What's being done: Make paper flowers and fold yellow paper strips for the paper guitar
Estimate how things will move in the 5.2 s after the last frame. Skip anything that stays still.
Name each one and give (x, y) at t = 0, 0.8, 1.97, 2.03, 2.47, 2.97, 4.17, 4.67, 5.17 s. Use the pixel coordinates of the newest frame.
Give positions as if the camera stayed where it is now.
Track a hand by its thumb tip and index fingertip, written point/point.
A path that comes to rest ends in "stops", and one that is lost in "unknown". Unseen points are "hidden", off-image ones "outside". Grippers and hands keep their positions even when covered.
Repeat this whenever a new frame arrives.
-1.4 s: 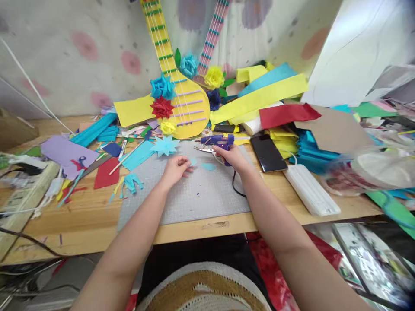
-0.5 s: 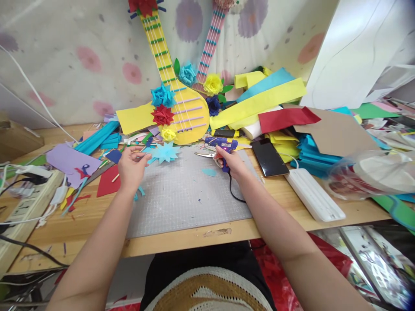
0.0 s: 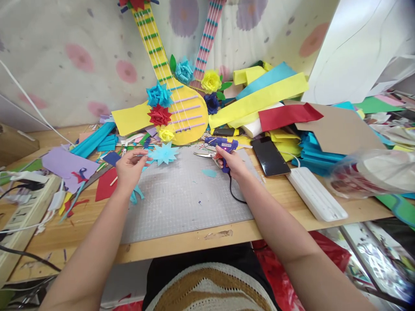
left hand: (149, 156)/(146, 154) (158, 151)/(156, 146) (160, 155)/(151, 139) (160, 154)/(151, 139) (153, 146)/(142, 139) (161, 156)/(144, 138) (162, 157)/(150, 144) (206, 171)/(204, 166) (210, 175)/(208, 170)

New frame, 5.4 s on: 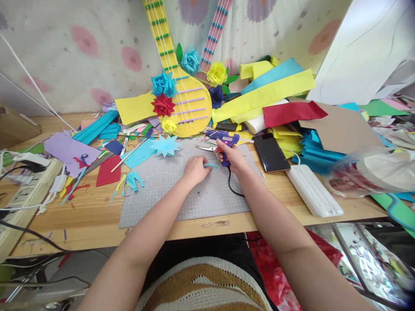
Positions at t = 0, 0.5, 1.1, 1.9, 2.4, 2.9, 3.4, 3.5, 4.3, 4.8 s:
purple hot glue gun: (226, 137) (224, 139) (213, 149) (210, 152) (210, 152) (223, 138) stops
small light blue paper petal: (210, 165) (189, 159) (184, 157) (185, 159) (186, 159) (188, 156) (139, 139) (138, 139) (151, 147) hidden
left hand: (210, 169)/(207, 166) (198, 163)/(192, 163) (186, 159)/(184, 166) (188, 161)/(184, 169) (188, 163)/(185, 170) (192, 158)/(189, 164) (140, 141)/(147, 147) (139, 142)/(145, 143) (155, 152)/(157, 153) (158, 148)/(164, 142)
right hand: (216, 139)/(218, 150) (214, 142)/(217, 151) (208, 157)/(212, 155) (205, 160)/(205, 156) (205, 160)/(205, 156) (214, 142)/(218, 152) stops

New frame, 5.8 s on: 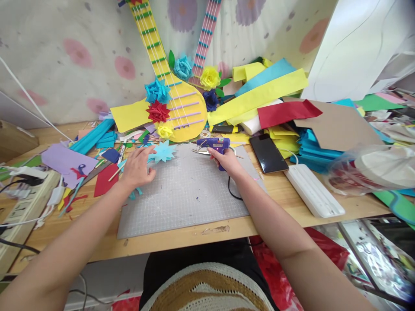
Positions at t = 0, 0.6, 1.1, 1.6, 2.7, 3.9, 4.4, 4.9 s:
light blue pointed paper flower: (162, 152) (162, 152) (162, 152) (162, 152) (177, 150) (175, 149) (176, 148) (179, 157)
left hand: (151, 168)/(157, 145) (155, 171)/(160, 144) (156, 169)/(165, 145) (158, 168)/(164, 144) (171, 166)/(175, 143) (160, 148)/(162, 160) (167, 147)/(164, 155) (172, 153)/(170, 153)
right hand: (208, 148)/(213, 158) (208, 148)/(213, 158) (207, 148)/(212, 158) (204, 150)/(205, 155) (208, 148)/(210, 154) stops

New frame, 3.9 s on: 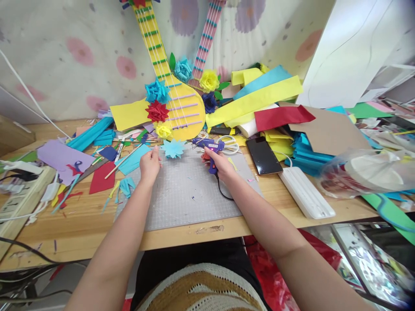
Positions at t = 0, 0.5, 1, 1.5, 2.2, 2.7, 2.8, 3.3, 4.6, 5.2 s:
purple hot glue gun: (213, 145) (214, 145) (212, 145) (214, 146) (206, 150) (195, 162) stops
light blue pointed paper flower: (172, 149) (174, 148) (176, 157) (181, 166) (171, 162) (171, 163) stops
left hand: (158, 147)/(160, 160) (165, 147)/(162, 154) (170, 152)/(168, 153) (172, 158)/(167, 160) (164, 157)/(159, 157) (169, 161)/(162, 157) (172, 164)/(162, 156) (171, 164)/(161, 157) (167, 163)/(159, 158) (171, 163)/(162, 158)
right hand: (204, 147)/(205, 154) (206, 147)/(207, 153) (203, 149)/(206, 154) (203, 151)/(205, 152) (200, 157)/(203, 161) (190, 171)/(191, 167) stops

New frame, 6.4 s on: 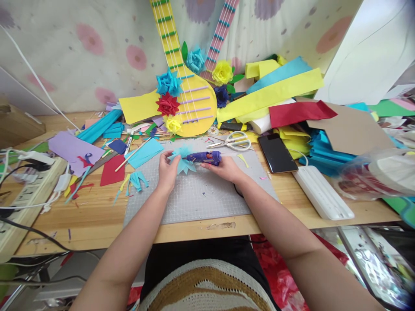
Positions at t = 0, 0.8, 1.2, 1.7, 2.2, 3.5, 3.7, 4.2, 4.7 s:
purple hot glue gun: (206, 157) (210, 153) (207, 155) (206, 157) (209, 156) (210, 154) (210, 154) (225, 142) (226, 141)
light blue pointed paper flower: (183, 160) (184, 159) (181, 158) (183, 159) (182, 158) (182, 158) (182, 158) (173, 152) (180, 160)
left hand: (180, 155)/(173, 152) (178, 154)/(172, 152) (177, 153)/(170, 152) (181, 154)/(173, 153) (178, 154)/(171, 152) (176, 154)/(170, 152) (176, 154)/(170, 152) (164, 150)/(158, 150) (171, 153)/(167, 151)
right hand: (201, 165)/(201, 161) (204, 160)/(206, 158) (203, 162)/(205, 159) (202, 164)/(202, 160) (202, 163)/(204, 159) (205, 161)/(206, 156) (204, 161)/(206, 157) (218, 147)/(223, 150) (223, 148)/(229, 145)

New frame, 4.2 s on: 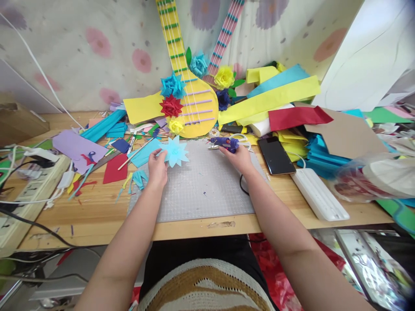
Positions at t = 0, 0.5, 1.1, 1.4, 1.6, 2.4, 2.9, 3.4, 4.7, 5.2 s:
light blue pointed paper flower: (175, 152) (182, 160) (186, 164) (173, 154) (169, 154) (184, 145) (167, 147) (140, 144) (181, 166) (190, 177)
yellow paper guitar with flowers: (192, 98) (192, 98) (192, 98) (192, 98) (192, 98) (184, 99) (178, 100) (170, 141) (152, 161) (152, 161)
left hand: (167, 150)/(161, 150) (174, 153)/(169, 151) (179, 156)/(175, 153) (166, 147)/(163, 144) (163, 145)/(161, 142) (180, 138)/(179, 136) (160, 139)/(161, 139) (126, 135)/(125, 128) (184, 177)/(201, 168) (190, 180)/(205, 163)
right hand: (219, 148)/(224, 152) (224, 149)/(229, 147) (220, 155)/(229, 156) (201, 134)/(200, 134) (198, 128)/(199, 127) unknown

